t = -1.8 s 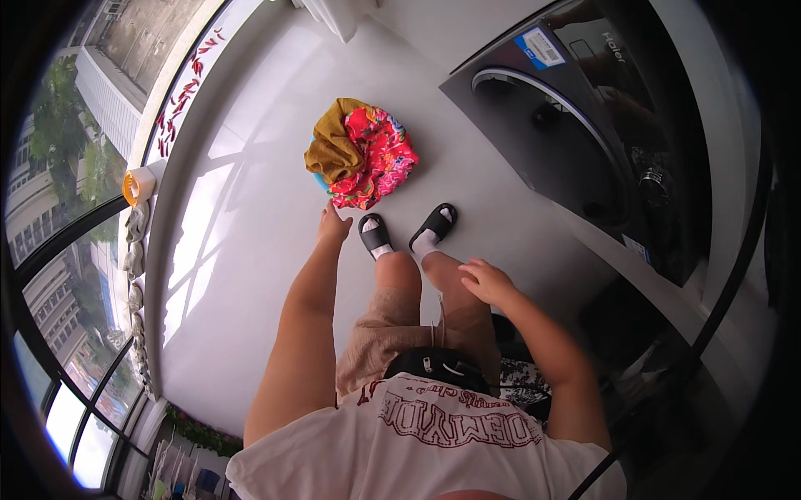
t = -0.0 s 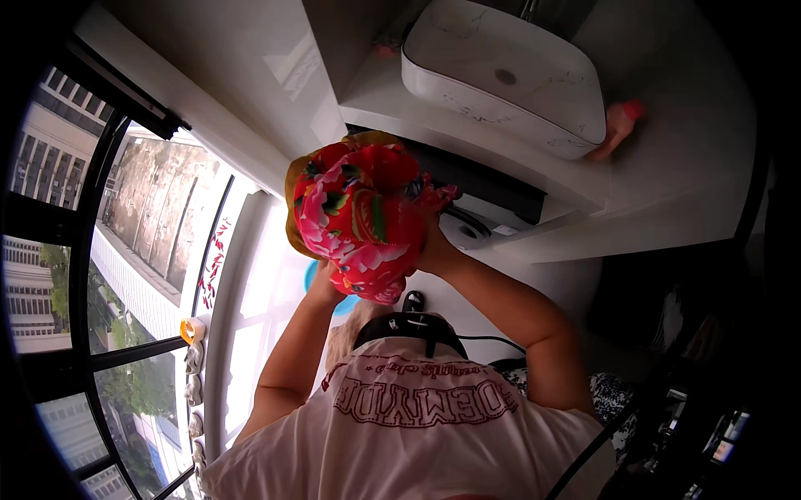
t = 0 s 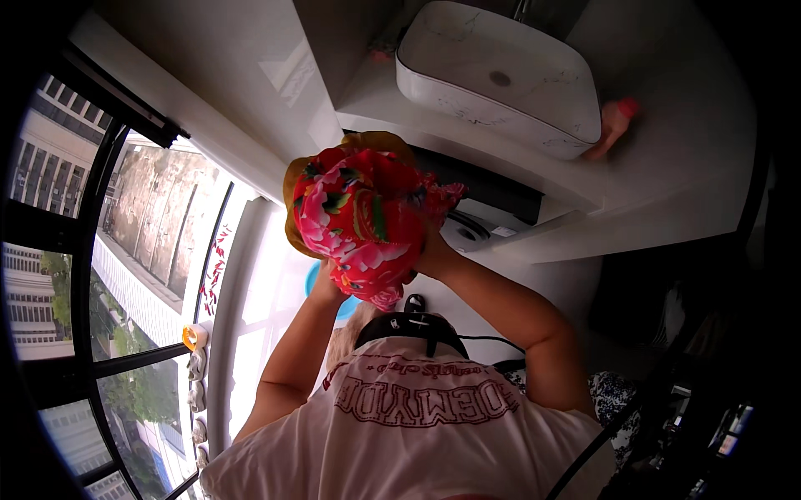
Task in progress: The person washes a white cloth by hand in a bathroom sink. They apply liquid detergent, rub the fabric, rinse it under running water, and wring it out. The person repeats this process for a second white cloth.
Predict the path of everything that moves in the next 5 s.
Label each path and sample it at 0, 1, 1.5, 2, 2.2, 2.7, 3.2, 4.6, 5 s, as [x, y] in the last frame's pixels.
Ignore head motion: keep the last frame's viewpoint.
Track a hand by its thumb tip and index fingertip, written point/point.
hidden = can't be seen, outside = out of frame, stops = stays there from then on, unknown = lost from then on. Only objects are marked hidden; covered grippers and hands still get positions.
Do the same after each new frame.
red floral and mustard clothes bundle: [360, 219] [545, 315] [574, 431] [546, 488] [563, 469] [560, 409] stops
salmon pink garment: hidden [522, 426] [522, 426] [522, 426] [522, 426] [516, 424] [550, 440] [617, 456] [617, 456]
white cloth: hidden hidden hidden hidden hidden hidden hidden [508, 420] [543, 452]
left hand: [347, 251]/[349, 228] [551, 289]/[570, 282] [517, 287]/[520, 277] [451, 294]/[447, 285] [441, 297]/[437, 288] [414, 309]/[409, 299] [422, 311]/[418, 303] [400, 305]/[396, 295] [438, 313]/[435, 304]
right hand: [381, 239]/[381, 200] [552, 338]/[566, 331] [571, 443]/[577, 448] [545, 498]/outside [559, 475]/[569, 483] [530, 408]/[539, 399] [553, 458]/[560, 457] [507, 424]/[507, 427] [553, 470]/[545, 472]

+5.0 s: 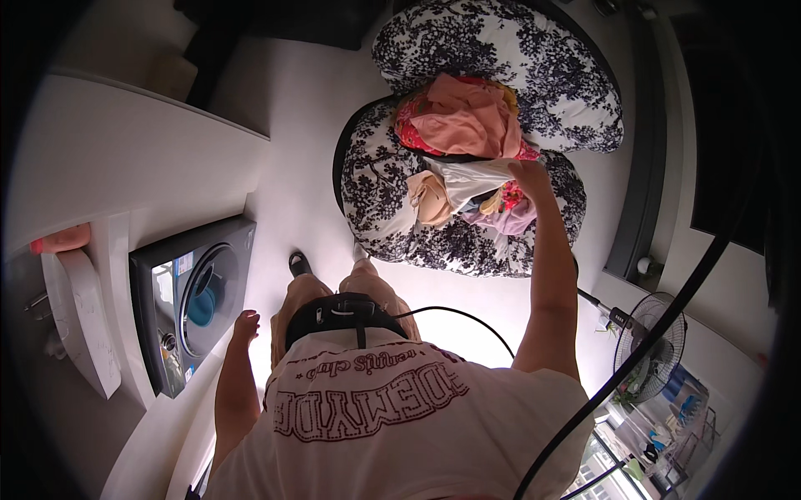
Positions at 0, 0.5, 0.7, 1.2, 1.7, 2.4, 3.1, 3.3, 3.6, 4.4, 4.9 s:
white cloth: [473, 179] [506, 190] [374, 154] hidden [60, 357] [87, 316] [91, 304] [91, 302] [88, 302] [84, 300] [87, 295]
left hand: [257, 313]/[254, 310] [255, 265]/[249, 255] [232, 260]/[216, 233] [102, 341]/[76, 336] [65, 367]/[61, 361] [102, 333]/[79, 319] [101, 314]/[87, 304] [98, 312]/[85, 303] [96, 310]/[84, 302] [95, 331]/[87, 322] [83, 314]/[78, 316]
right hand: [511, 169]/[514, 176] [629, 83]/[616, 98] unknown

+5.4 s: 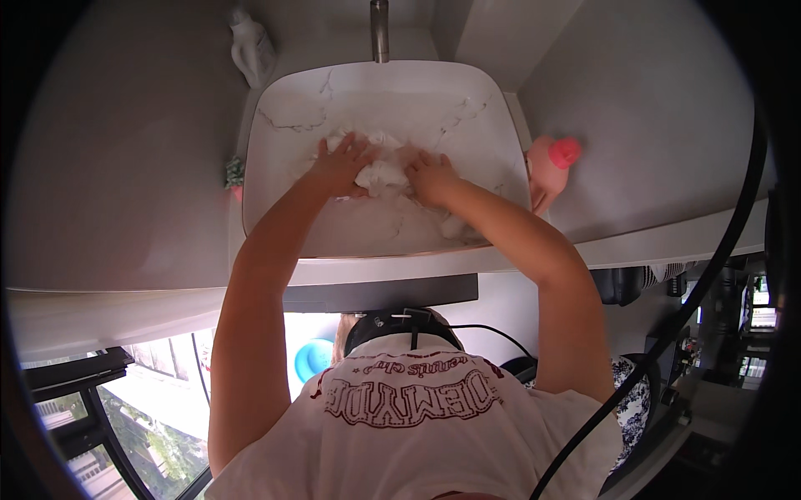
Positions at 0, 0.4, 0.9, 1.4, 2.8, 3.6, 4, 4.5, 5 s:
white cloth: [383, 172] [387, 168] [325, 185] [391, 159] [334, 167] [386, 165] [386, 165] hidden hidden
left hand: [365, 195]/[372, 149] [358, 138]/[362, 147] [317, 127]/[339, 124] [353, 125]/[340, 118] [339, 125]/[358, 131] [357, 140]/[353, 119] [372, 137]/[364, 107] [513, 257]/[535, 229] [508, 452]/[530, 452]
right hand: [408, 195]/[405, 159] [382, 138]/[378, 124] [306, 177]/[310, 158] [423, 129]/[430, 122] [336, 182]/[335, 152] [423, 167]/[424, 136] [420, 208]/[451, 164] [470, 436]/[481, 436] outside

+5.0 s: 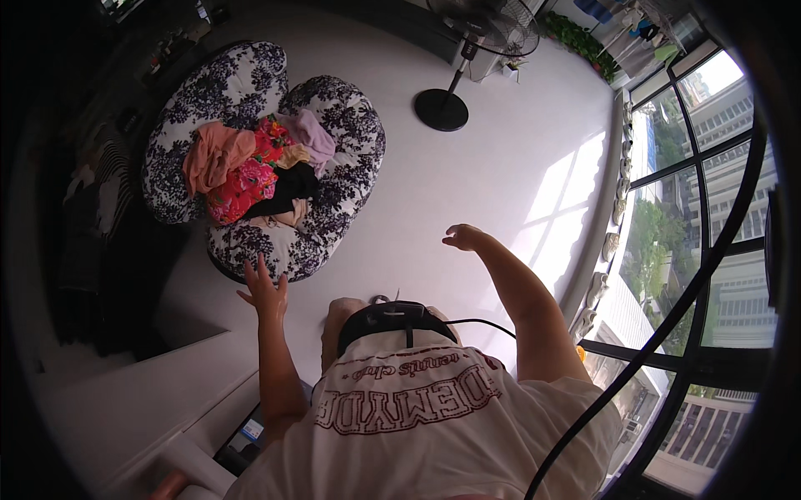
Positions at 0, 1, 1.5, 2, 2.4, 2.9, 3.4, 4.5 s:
left hand: [281, 278]/[258, 255] [327, 258]/[317, 257] [433, 273]/[421, 276] [483, 280]/[475, 285] [479, 277]/[471, 280] [487, 264]/[481, 268] [445, 233]/[432, 242] [341, 152]/[333, 169]
right hand: [442, 242]/[448, 235] [479, 99]/[492, 99] [473, 74]/[489, 71] [474, 63]/[484, 61] [473, 60]/[489, 64] [458, 61]/[477, 67] [412, 122]/[406, 119] [306, 126]/[305, 131]

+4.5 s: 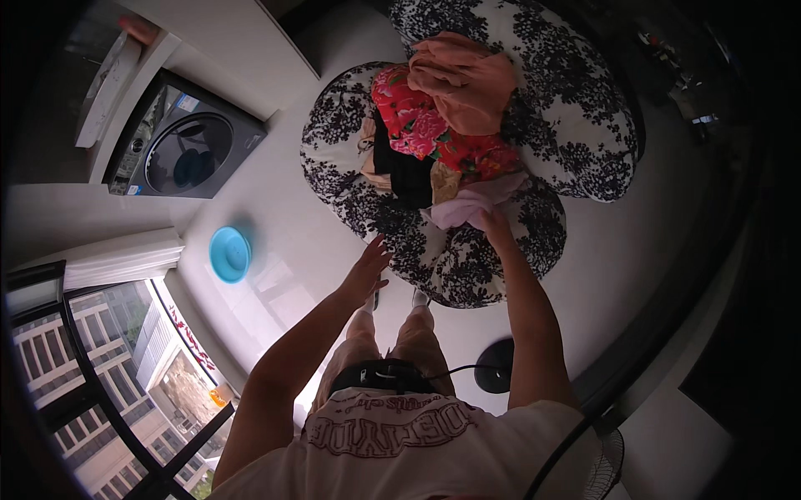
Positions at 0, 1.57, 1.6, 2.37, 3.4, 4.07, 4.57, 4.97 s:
lilac garment: [476, 204] [447, 178] [447, 178] [447, 178] [447, 178] [447, 178] [447, 178] hidden
black pedestal fan: [603, 460] [603, 460] [603, 460] [559, 452] [549, 472] [553, 485] hidden hidden
left hand: [388, 255]/[383, 236] [335, 315]/[328, 300] [337, 322]/[330, 307] [318, 416]/[310, 407] [314, 420]/[310, 414] [265, 364]/[264, 357] [259, 384]/[261, 373] [193, 274]/[188, 270]
right hand: [480, 211]/[480, 206] outside outside [564, 451]/[574, 449] [556, 455]/[568, 450] [421, 384]/[431, 375] [236, 286]/[238, 272] [153, 185]/[155, 178]

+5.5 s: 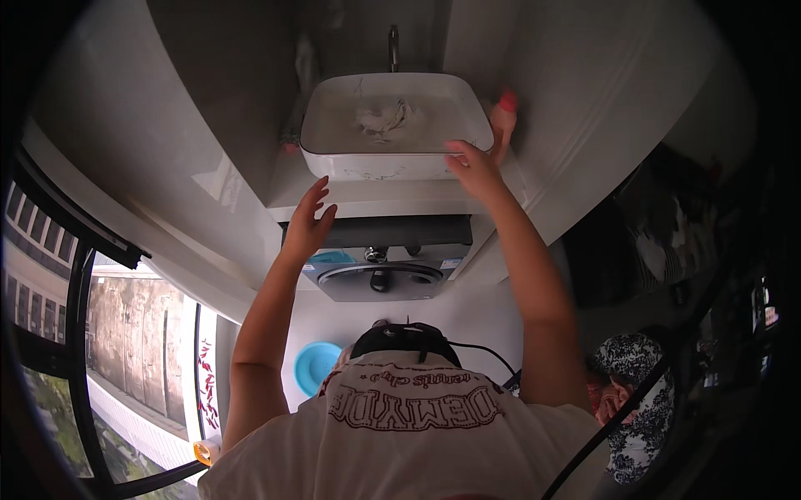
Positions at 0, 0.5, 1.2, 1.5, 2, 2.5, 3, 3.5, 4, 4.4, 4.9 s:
white cloth: [386, 119] [382, 128] [391, 128] [394, 125] [399, 121] [389, 79] [396, 117] [397, 124] [391, 125] [395, 113] [403, 107]
left hand: [334, 211]/[327, 182] [372, 152]/[376, 133] [381, 147]/[379, 129] [385, 142]/[390, 133] [385, 118]/[385, 117] [368, 48]/[367, 55] [376, 87]/[380, 95] [381, 88]/[392, 94] [379, 83]/[390, 92] [375, 71]/[378, 87] [391, 78]/[395, 84]
right hand: [445, 162]/[448, 147] [415, 143]/[408, 124] [404, 119]/[405, 126] [413, 139]/[410, 138] [420, 108]/[425, 104] [408, 45]/[411, 44] [399, 84]/[396, 94] [384, 82]/[389, 93] [379, 82]/[387, 96] [405, 97]/[406, 105] [408, 78]/[408, 87]

